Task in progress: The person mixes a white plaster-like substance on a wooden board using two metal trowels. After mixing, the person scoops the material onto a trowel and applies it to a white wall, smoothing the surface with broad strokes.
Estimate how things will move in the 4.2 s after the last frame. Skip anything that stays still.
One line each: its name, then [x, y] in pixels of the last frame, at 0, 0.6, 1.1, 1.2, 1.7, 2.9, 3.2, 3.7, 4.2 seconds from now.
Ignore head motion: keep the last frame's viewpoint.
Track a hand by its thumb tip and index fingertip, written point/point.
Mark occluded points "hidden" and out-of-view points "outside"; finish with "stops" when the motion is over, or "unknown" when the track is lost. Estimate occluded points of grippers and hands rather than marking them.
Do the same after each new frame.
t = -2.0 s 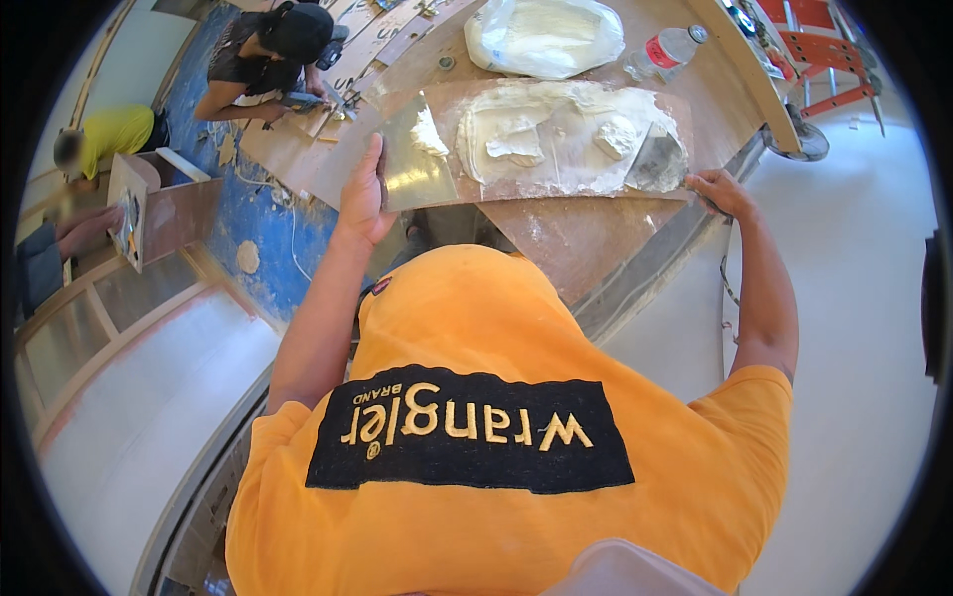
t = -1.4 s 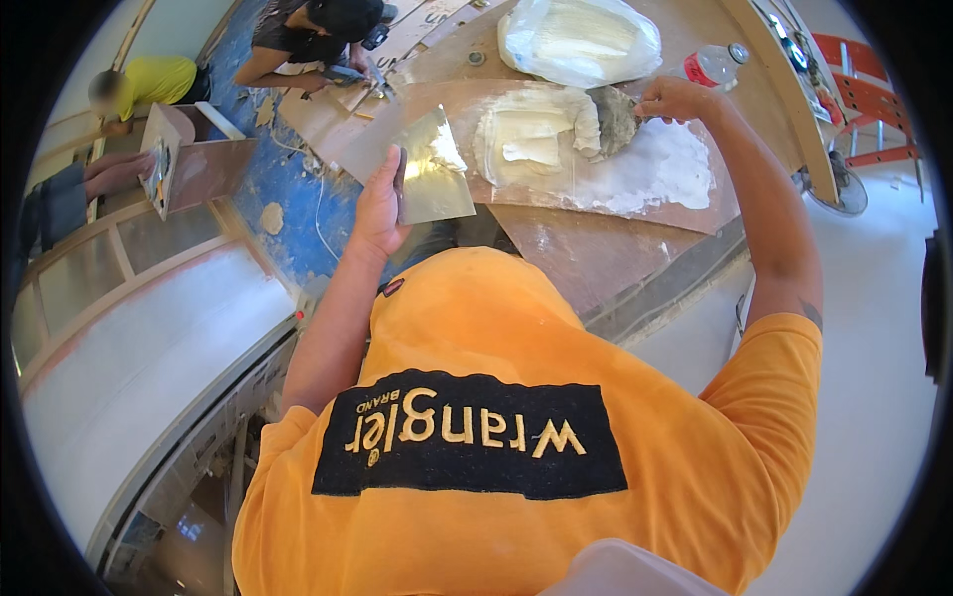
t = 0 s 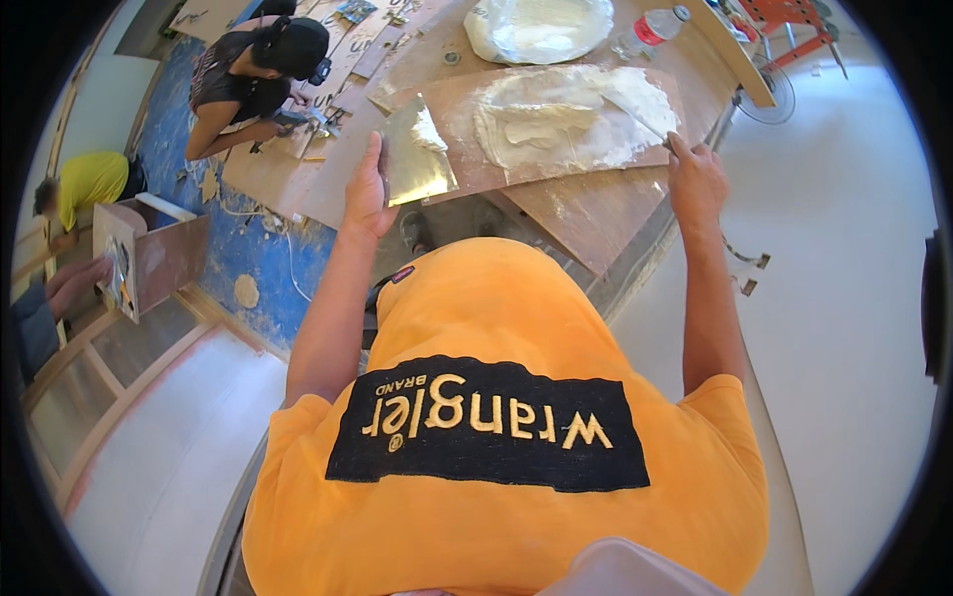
rectangular metal scraper blade: [415, 155] [415, 161] [430, 156] [428, 154] [448, 137] [560, 69] [623, 83] [637, 101] [451, 108]
putty knife with dark handle: [652, 130] [654, 130] [656, 136] [662, 138] [643, 158] [596, 185] [576, 165] [590, 143] [600, 167]
left hand: [372, 135]/[400, 131] [373, 136]/[402, 132] [394, 128]/[422, 125] [393, 131]/[419, 128] [437, 116]/[429, 131] [555, 73]/[546, 50] [585, 90]/[603, 60] [585, 112]/[610, 86] [435, 111]/[434, 106]
right hand: [678, 155]/[669, 137] [663, 169]/[665, 145] [666, 173]/[672, 150] [668, 172]/[675, 150] [647, 188]/[651, 179] [602, 209]/[588, 208] [586, 191]/[568, 184] [600, 168]/[580, 163] [599, 188]/[592, 192]

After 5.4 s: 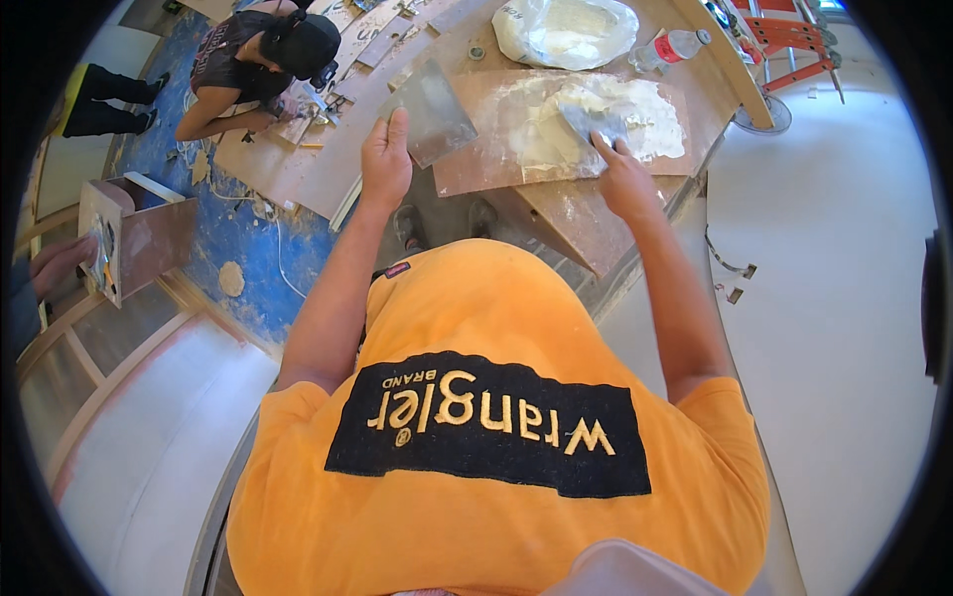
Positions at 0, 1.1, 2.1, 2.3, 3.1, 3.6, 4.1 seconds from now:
rectangular metal scraper blade: [432, 116] [452, 115] [468, 119] [472, 119] [578, 138] [566, 115] [500, 104]
putty knife with dark handle: [599, 134] [610, 132] [605, 165] [623, 137] [612, 177] [644, 183] [541, 208]
left hand: [400, 114]/[418, 125] [421, 111]/[438, 119] [430, 106]/[452, 112] [435, 104]/[459, 110] [563, 110]/[585, 120] [537, 85]/[559, 91] [468, 74]/[492, 74]
right hand: [617, 182]/[597, 148] [639, 165]/[607, 134] [629, 203]/[606, 169] [646, 173]/[618, 142] [621, 234]/[618, 191] [638, 234]/[636, 208] [536, 226]/[531, 232]

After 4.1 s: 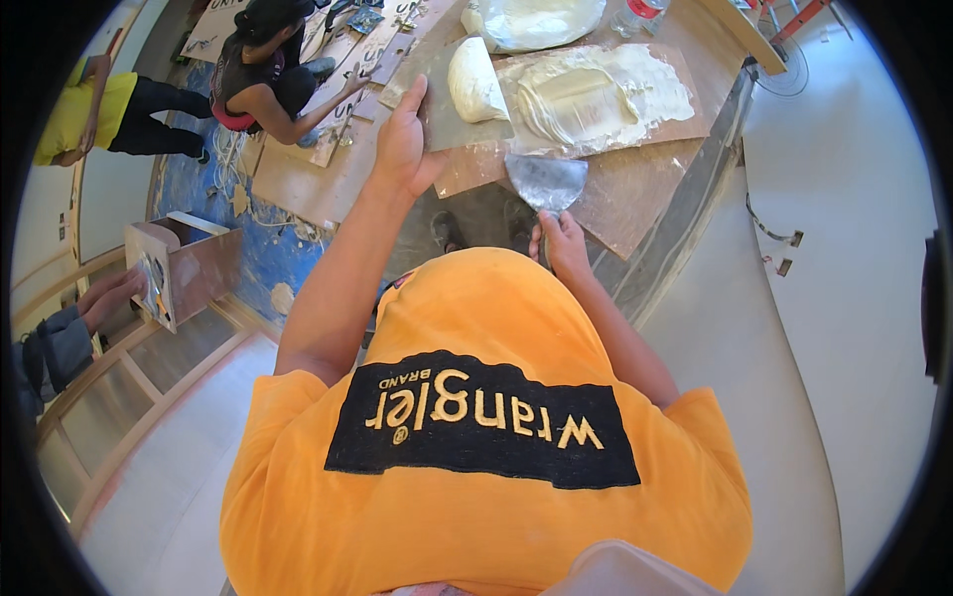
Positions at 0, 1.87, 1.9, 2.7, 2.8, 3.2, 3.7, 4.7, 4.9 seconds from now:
rectangular metal scraper blade: [463, 98] [464, 115] [459, 125] [242, 358] [241, 383] [230, 421] [197, 430] [192, 409] [203, 407]
putty knife with dark handle: [546, 194] [664, 147] [673, 152] [246, 328] [240, 355] [227, 366] [192, 362] [207, 415] [220, 423]
left hand: [422, 78]/[450, 71] [390, 124]/[430, 103] [391, 127]/[430, 105] [223, 372]/[221, 344] [225, 396]/[221, 371] [230, 438]/[222, 419] [201, 449]/[194, 432] [196, 429]/[190, 413] [209, 432]/[206, 415]
right hand: [543, 213]/[541, 219] [692, 174]/[664, 152] [702, 177]/[674, 157] [287, 321]/[244, 325] [266, 345]/[233, 353] [237, 351]/[222, 362] [203, 360]/[201, 362] [202, 397]/[207, 399] [215, 403]/[220, 404]

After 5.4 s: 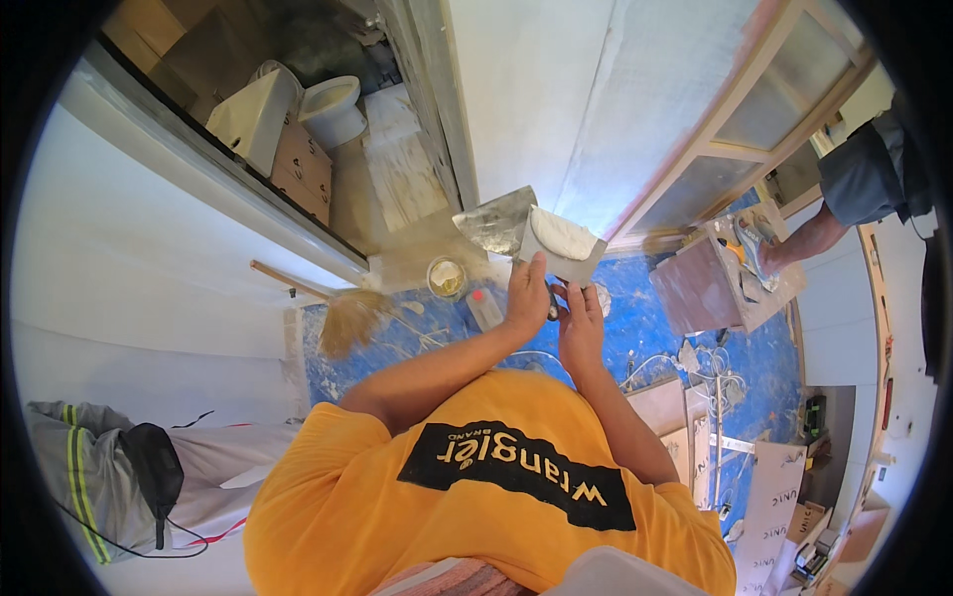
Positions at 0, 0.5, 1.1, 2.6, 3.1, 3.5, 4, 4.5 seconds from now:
rectangular metal scraper blade: [561, 246] [607, 243] [617, 222] [580, 243] [516, 261] [491, 215] [544, 193] [542, 149]
putty knife with dark handle: [503, 231] [480, 235] [511, 285] [470, 262] [452, 201] [453, 195] [365, 146] [365, 149]
left hand: [541, 254]/[554, 266] [502, 275]/[512, 255] [465, 300]/[489, 302] [445, 279]/[455, 283] [434, 242]/[428, 233] [421, 218]/[430, 202] [371, 177]/[371, 181] [367, 177]/[368, 179]
right hand: [573, 286]/[566, 274] [635, 264]/[627, 249] [626, 256]/[624, 225] [614, 271]/[597, 247] [543, 272]/[537, 251] [528, 216]/[513, 198] [558, 198]/[554, 191] [548, 144]/[543, 142]

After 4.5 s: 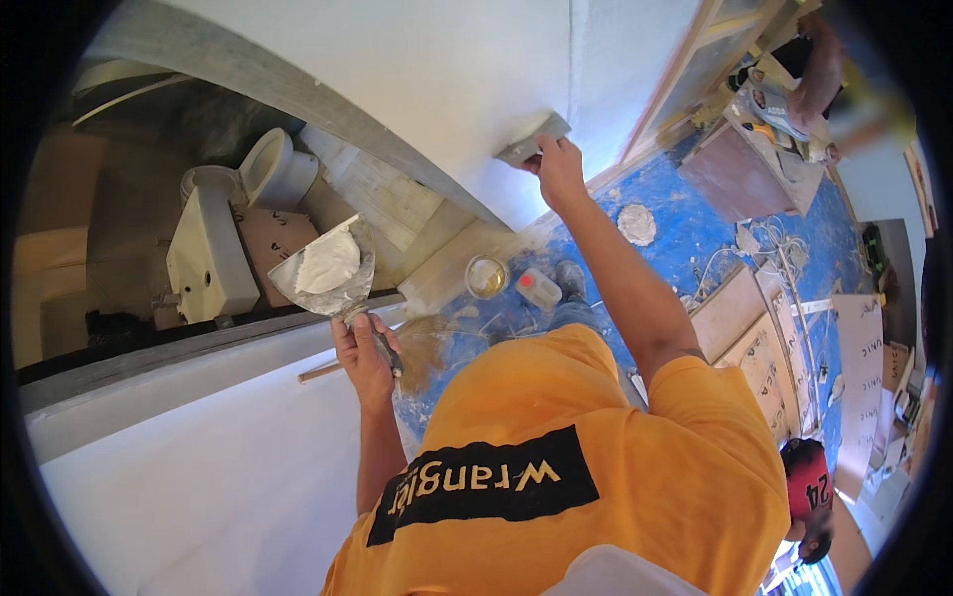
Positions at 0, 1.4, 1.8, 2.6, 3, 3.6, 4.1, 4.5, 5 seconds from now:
rectangular metal scraper blade: [533, 140] [519, 53] [620, 76] [565, 148] [549, 36] [616, 111] [551, 134] outside [630, 57]
putty knife with dark handle: [334, 283] [359, 263] [362, 263] [359, 265] [368, 261] [369, 268] [365, 268] [387, 254] [375, 258]
left hand: [359, 316]/[361, 313] [374, 298]/[378, 304] [376, 296]/[380, 299] [371, 300]/[375, 304] [381, 297]/[384, 304] [382, 300]/[386, 306] [381, 300]/[384, 308] [398, 288]/[401, 293] [393, 289]/[395, 295]
right hand: [539, 132]/[528, 129] [550, 31]/[524, 31] [621, 88]/[630, 107] [574, 150]/[567, 143] [569, 18]/[550, 21] [632, 103]/[620, 100] [563, 128]/[548, 125] outside [647, 63]/[654, 62]

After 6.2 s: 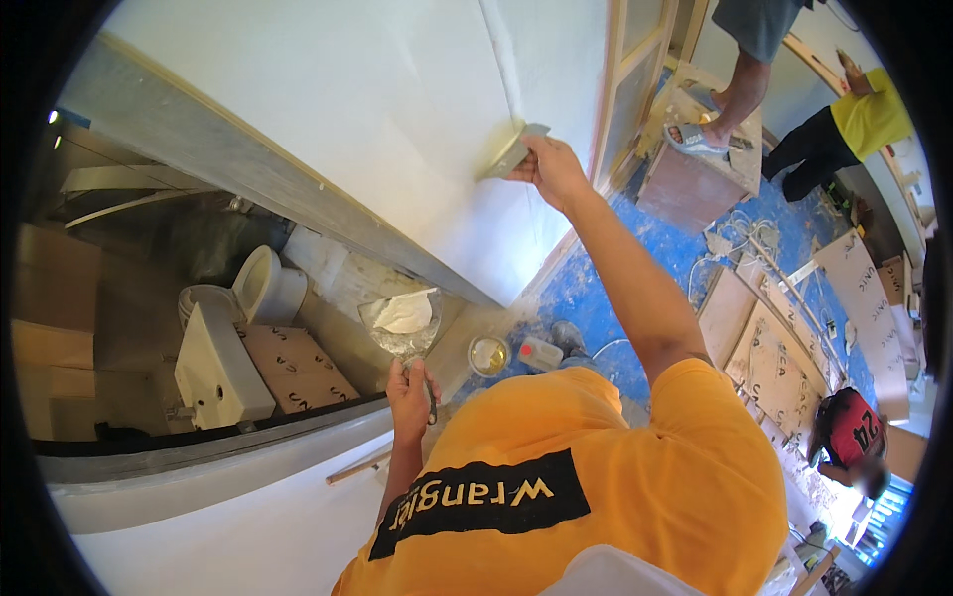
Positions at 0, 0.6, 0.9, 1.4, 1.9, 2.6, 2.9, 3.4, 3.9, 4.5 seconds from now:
rectangular metal scraper blade: [512, 150] [543, 202] [553, 221] [490, 167] outside [580, 243] [560, 244] [504, 223] [532, 200] [533, 224]
putty knife with dark handle: [405, 334] [405, 331] [406, 344] [411, 344] [412, 331] [392, 308] [418, 310] [414, 331] [417, 328] [421, 325]
left hand: [419, 360]/[420, 368] [425, 356]/[426, 361] [425, 368]/[427, 375] [427, 371]/[428, 377] [428, 359]/[428, 364] [416, 343]/[416, 341] [439, 343]/[437, 349] [436, 366]/[434, 368] [438, 360]/[436, 356] [438, 358]/[435, 363]
right hand: [524, 137]/[507, 141] outside [561, 203]/[555, 203] [503, 151]/[489, 158] outside [608, 240]/[591, 231] [573, 242]/[567, 234] [506, 242]/[513, 220] [536, 196]/[525, 194] [543, 222]/[534, 218]

